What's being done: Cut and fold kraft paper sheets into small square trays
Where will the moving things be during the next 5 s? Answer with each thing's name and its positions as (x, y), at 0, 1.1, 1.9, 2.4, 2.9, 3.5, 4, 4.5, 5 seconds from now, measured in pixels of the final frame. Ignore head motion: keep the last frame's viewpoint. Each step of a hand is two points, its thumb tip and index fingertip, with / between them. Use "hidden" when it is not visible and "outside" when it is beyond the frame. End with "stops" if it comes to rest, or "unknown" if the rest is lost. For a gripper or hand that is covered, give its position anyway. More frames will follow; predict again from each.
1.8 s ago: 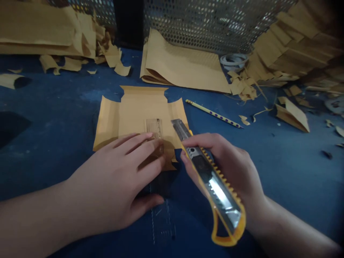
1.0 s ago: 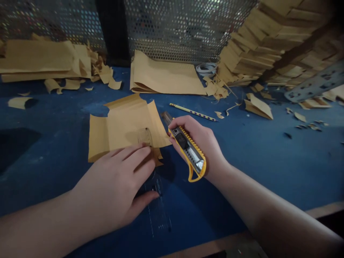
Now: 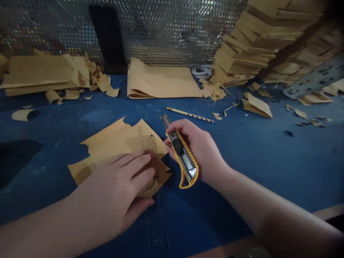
yellow utility knife: (182, 154) (208, 183) (195, 187) (177, 176) (173, 170) (170, 177) (172, 184) (186, 185) (182, 181)
clear plastic ruler: (154, 192) (159, 186) (159, 183) (159, 177) (160, 178) (159, 180) (160, 179) (160, 181) (155, 188)
left hand: (150, 193)/(154, 174) (153, 204)/(165, 167) (152, 203)/(165, 167) (158, 198)/(164, 167) (158, 201)/(164, 168) (155, 200)/(163, 170) (156, 198)/(164, 170) (158, 204)/(165, 168) (156, 214)/(159, 176)
right hand: (166, 146)/(169, 133) (190, 173)/(187, 160) (190, 176)/(179, 173) (184, 172)/(177, 180) (183, 174)/(180, 187) (172, 190)/(165, 191) (174, 192)/(171, 200) (178, 177)/(169, 167) (179, 165)/(164, 154)

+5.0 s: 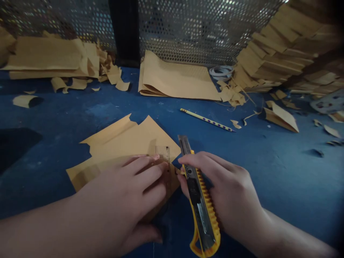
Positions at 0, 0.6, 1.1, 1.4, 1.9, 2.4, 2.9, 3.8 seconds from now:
yellow utility knife: (198, 201) (186, 192) (192, 224) (185, 233) (189, 207) (193, 159) (184, 158) (191, 120)
notched kraft paper sheet: (129, 152) (129, 152) (129, 152) (129, 152) (129, 152) (147, 167) (132, 152) (145, 133)
clear plastic ruler: (162, 201) (158, 211) (158, 222) (158, 222) (158, 222) (158, 222) (138, 235) (146, 217)
small kraft paper offcut: (178, 172) (178, 176) (177, 195) (172, 203) hidden hidden hidden hidden
left hand: (162, 236)/(167, 188) outside/(167, 199) (160, 203)/(180, 191) (162, 198)/(172, 212) (57, 78)/(65, 81) (147, 190)/(150, 161) (140, 226)/(151, 198) (149, 191)/(160, 162)
right hand: (193, 178)/(179, 164) (191, 180)/(188, 160) (182, 197)/(186, 174) (177, 201)/(180, 182) (178, 197)/(184, 161) (186, 165)/(195, 137) (181, 162)/(188, 137) (184, 117)/(195, 104)

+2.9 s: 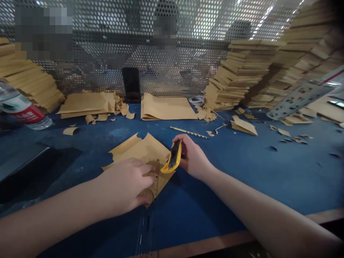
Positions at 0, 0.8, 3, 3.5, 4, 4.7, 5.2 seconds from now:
yellow utility knife: (174, 156) (177, 134) (193, 189) (190, 186) (186, 187) stops
notched kraft paper sheet: (141, 158) (149, 145) (149, 148) stops
clear plastic ruler: (149, 205) (153, 195) (161, 186) hidden hidden (160, 187) hidden
left hand: (150, 200)/(155, 184) (154, 179)/(159, 161) (160, 202)/(164, 161) unknown
right hand: (172, 159)/(174, 143) (172, 133)/(178, 124) (183, 182)/(176, 182) (181, 183)/(180, 176) (177, 181)/(179, 178) (176, 182)/(177, 182) (175, 182)/(178, 183)

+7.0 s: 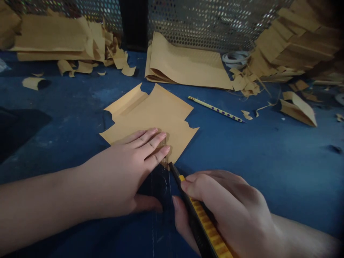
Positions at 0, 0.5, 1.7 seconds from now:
yellow utility knife: (201, 219) (227, 228) (217, 178)
clear plastic ruler: (161, 186) (161, 189) (137, 140)
left hand: (161, 202)/(171, 147) (163, 206)/(170, 146) (135, 136)/(123, 114)
right hand: (185, 197)/(192, 211) (199, 198)/(199, 198) (183, 155)/(181, 148)

